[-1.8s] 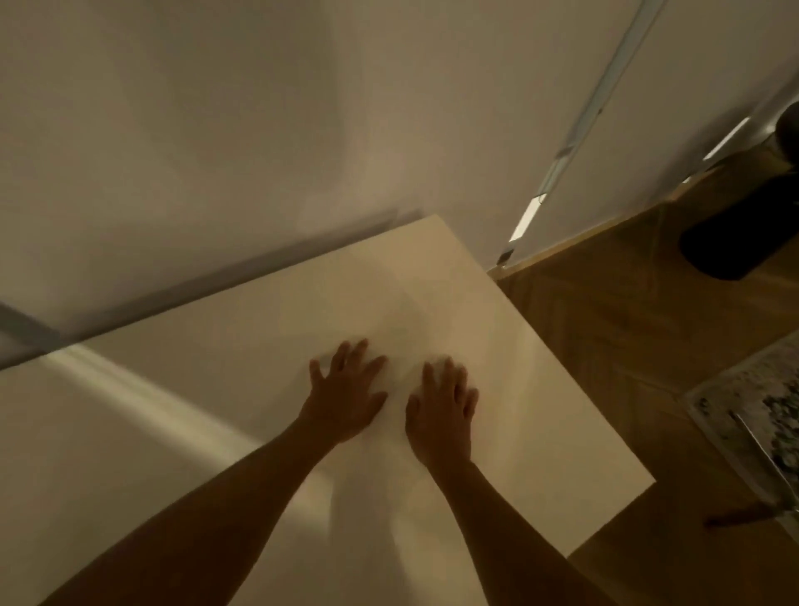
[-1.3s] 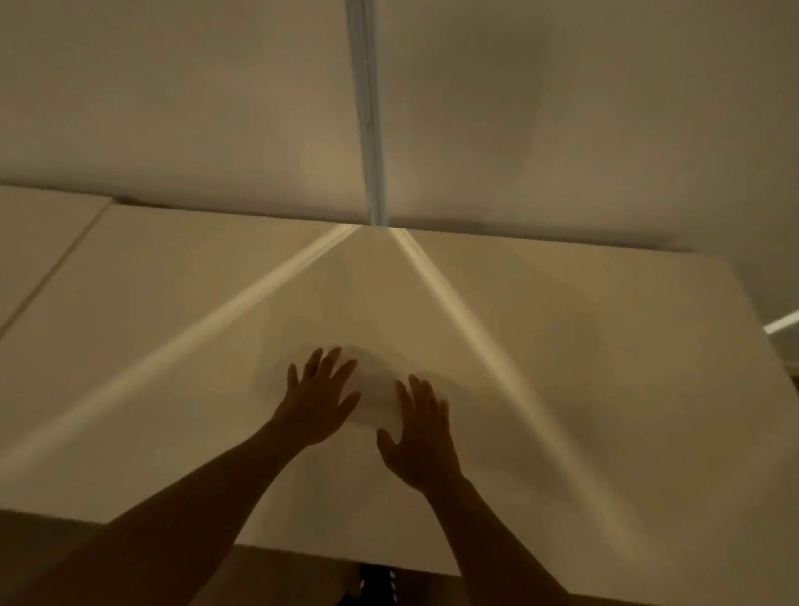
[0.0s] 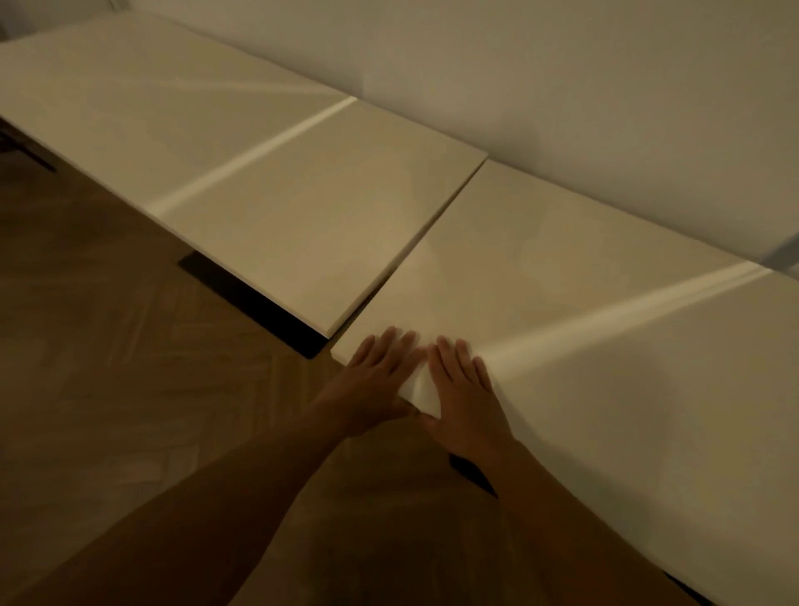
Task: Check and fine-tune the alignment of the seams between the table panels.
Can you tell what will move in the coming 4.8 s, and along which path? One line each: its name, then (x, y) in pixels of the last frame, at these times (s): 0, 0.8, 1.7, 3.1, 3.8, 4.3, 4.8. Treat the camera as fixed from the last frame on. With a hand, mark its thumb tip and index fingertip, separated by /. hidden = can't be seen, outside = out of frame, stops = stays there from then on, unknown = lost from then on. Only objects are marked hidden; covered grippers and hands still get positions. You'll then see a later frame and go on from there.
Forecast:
white rectangular table: (637, 381) (579, 347) (688, 401) (628, 274) (613, 278) (581, 284) (578, 290)
left hand: (414, 408)/(419, 345) (406, 386)/(413, 327) (457, 355)/(437, 323) (563, 185)/(562, 176) (578, 179)/(557, 192) (574, 181)/(563, 190) (570, 183)/(556, 194)
right hand: (410, 404)/(434, 343) (398, 385)/(425, 328) (501, 363)/(508, 348) (578, 186)/(589, 189) (590, 191)/(585, 213) (590, 187)/(588, 212) (589, 195)/(585, 217)

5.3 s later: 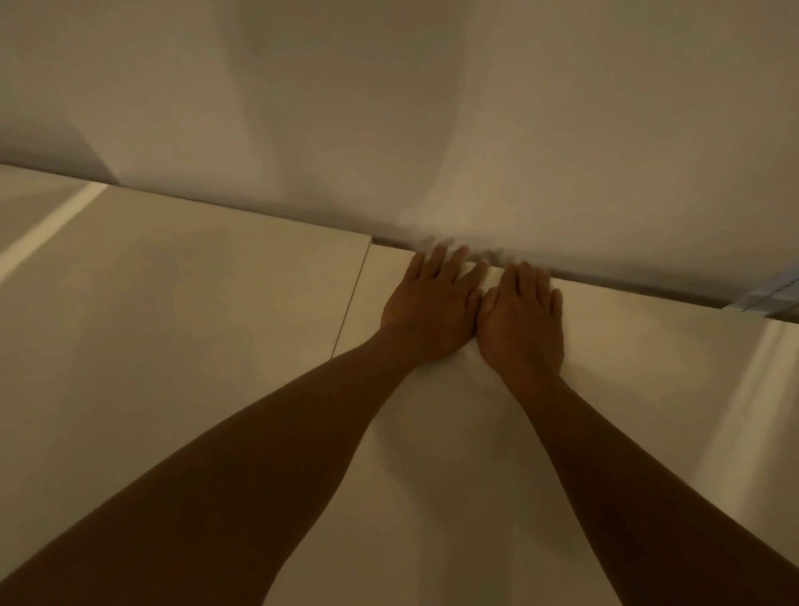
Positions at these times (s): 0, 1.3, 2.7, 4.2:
white rectangular table: (587, 437) outside outside outside
left hand: (478, 289)/(481, 258) outside outside outside
right hand: (495, 293)/(518, 267) outside outside outside

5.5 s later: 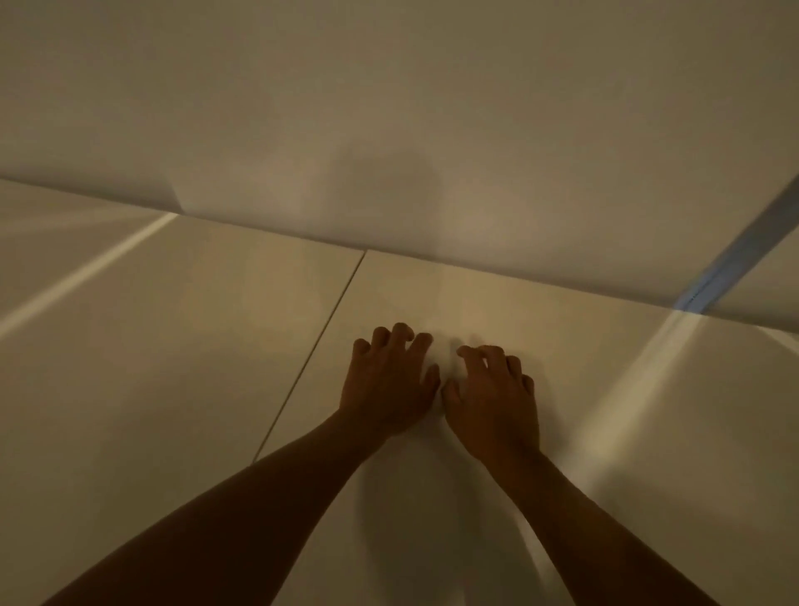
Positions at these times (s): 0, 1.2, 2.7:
white rectangular table: (587, 450) (509, 370) (547, 469)
left hand: (437, 366)/(425, 337) (427, 270)/(416, 265) (354, 388)/(358, 357)
right hand: (451, 381)/(465, 360) (442, 274)/(464, 279) (374, 380)/(388, 351)

